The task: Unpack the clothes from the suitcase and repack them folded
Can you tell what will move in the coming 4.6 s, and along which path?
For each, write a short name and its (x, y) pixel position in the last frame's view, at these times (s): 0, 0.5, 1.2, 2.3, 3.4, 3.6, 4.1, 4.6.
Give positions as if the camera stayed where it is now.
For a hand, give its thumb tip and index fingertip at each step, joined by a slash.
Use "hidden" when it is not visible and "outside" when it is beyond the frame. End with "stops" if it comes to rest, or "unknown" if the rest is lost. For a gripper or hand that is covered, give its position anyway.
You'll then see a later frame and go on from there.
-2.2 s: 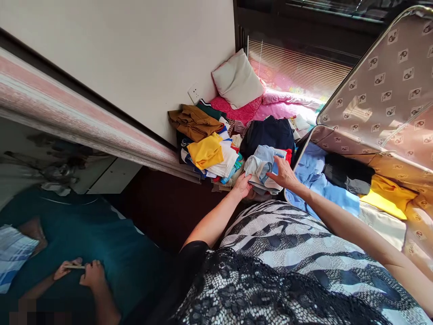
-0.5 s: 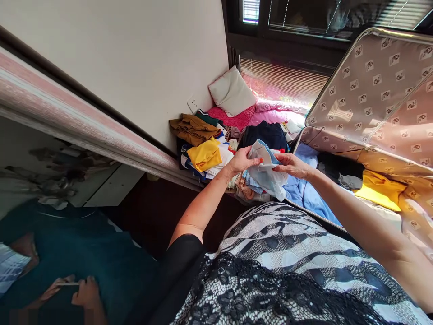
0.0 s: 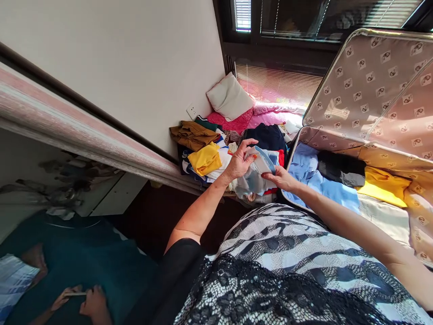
pale gray underwear with blue waistband: (257, 173) (261, 180) (258, 169) (265, 140) (270, 165) (267, 163) stops
left hand: (261, 157)/(257, 146) (262, 171)/(255, 165) (262, 162)/(247, 162) (252, 123)/(242, 111) (255, 166)/(253, 156) (275, 183)/(277, 168) (275, 172)/(280, 171) unknown
right hand: (260, 177)/(262, 178) (264, 179)/(263, 181) (271, 183)/(265, 154) (295, 124)/(296, 110) (281, 153)/(284, 148) (286, 161)/(290, 155) (292, 170)/(292, 166) (296, 169)/(296, 166)

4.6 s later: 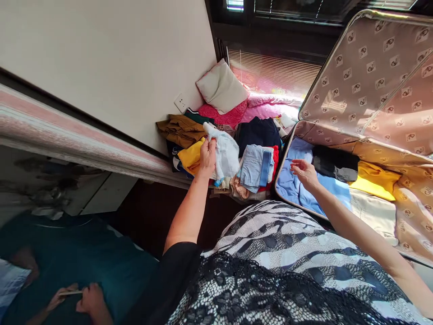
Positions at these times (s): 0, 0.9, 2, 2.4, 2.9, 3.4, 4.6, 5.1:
pale gray underwear with blue waistband: (260, 161) (256, 163) (258, 159) (258, 158) (252, 172) (254, 162) (367, 175) (362, 176)
light blue folded underwear: (256, 167) (256, 167) (255, 173) (257, 170) (252, 176) (257, 166) (383, 185) (377, 187)
right hand: (290, 167)/(290, 163) (271, 169)/(273, 163) (269, 163)/(271, 154) (267, 157)/(270, 155) (261, 178)/(256, 169) (257, 175)/(253, 165) (389, 174)/(380, 172) (366, 176)/(374, 172)

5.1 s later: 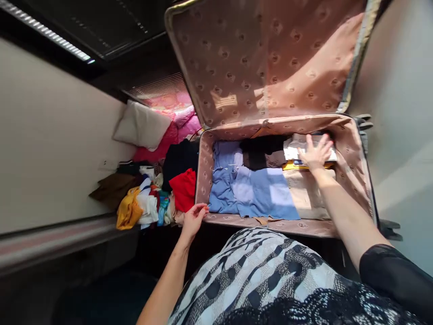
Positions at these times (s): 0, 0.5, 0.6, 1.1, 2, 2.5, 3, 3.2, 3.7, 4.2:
red folded garment: (183, 189) (189, 190) (192, 189) (201, 192) (170, 209) (262, 161) (264, 152) (262, 152) (267, 150) (261, 157)
peach underwear: (173, 212) (173, 212) (173, 212) (173, 212) (173, 212) (173, 212) (173, 212) (173, 212) (176, 205) (155, 214)
left hand: (207, 207)/(206, 206) (184, 196)/(180, 194) (188, 190)/(181, 190) (198, 202)/(202, 198) (180, 201)/(179, 197) (179, 202)/(178, 199) (176, 212)/(175, 210) (179, 213)/(178, 210) (195, 201)/(184, 194) (151, 208)/(156, 205)

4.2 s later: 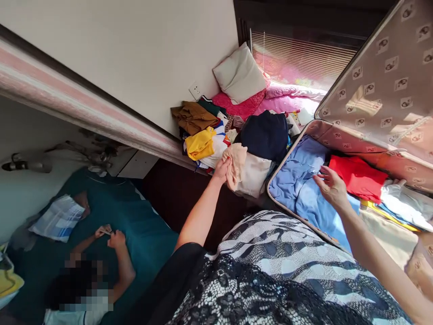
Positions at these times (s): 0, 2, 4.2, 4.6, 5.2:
peach underwear: (235, 164) (392, 254) stops
navy folded garment: (265, 135) (265, 135) (300, 188) (316, 161) (316, 158)
left hand: (231, 156)/(231, 156) (251, 187)/(251, 182) (311, 170)/(302, 167) (324, 147)/(321, 138) (311, 183)/(310, 166)
right hand: (311, 176)/(316, 166) (351, 209)/(355, 214) (316, 204)/(312, 192) (329, 169)/(337, 166) (310, 171)/(313, 164)

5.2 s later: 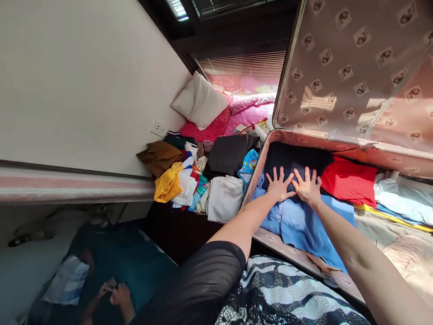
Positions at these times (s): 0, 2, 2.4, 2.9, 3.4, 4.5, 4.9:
dark gray folded garment: (229, 154) (293, 197) (413, 228) (411, 207) (406, 207) (394, 223) (394, 223)
left hand: (297, 195)/(292, 175) (288, 181)/(295, 190) (388, 225)/(368, 196) (378, 203)/(383, 183) (382, 208)/(390, 190) (240, 224)/(235, 202) (229, 213)/(237, 200)
right hand: (293, 181)/(296, 171) (323, 221)/(317, 203) (431, 240)/(430, 220) (422, 213)/outside (382, 198)/(391, 190) (242, 182)/(244, 173) (238, 184)/(239, 176)

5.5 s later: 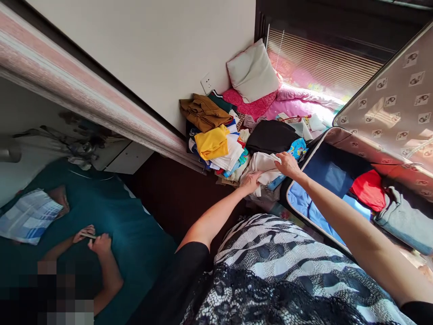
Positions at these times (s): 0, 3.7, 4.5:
off-white folded garment: (264, 168) (414, 257) (414, 257)
cream patterned underwear with blue band: (274, 183) (249, 168) (359, 191)
left hand: (258, 182)/(264, 174) (246, 163)/(244, 161) (297, 174)/(289, 169)

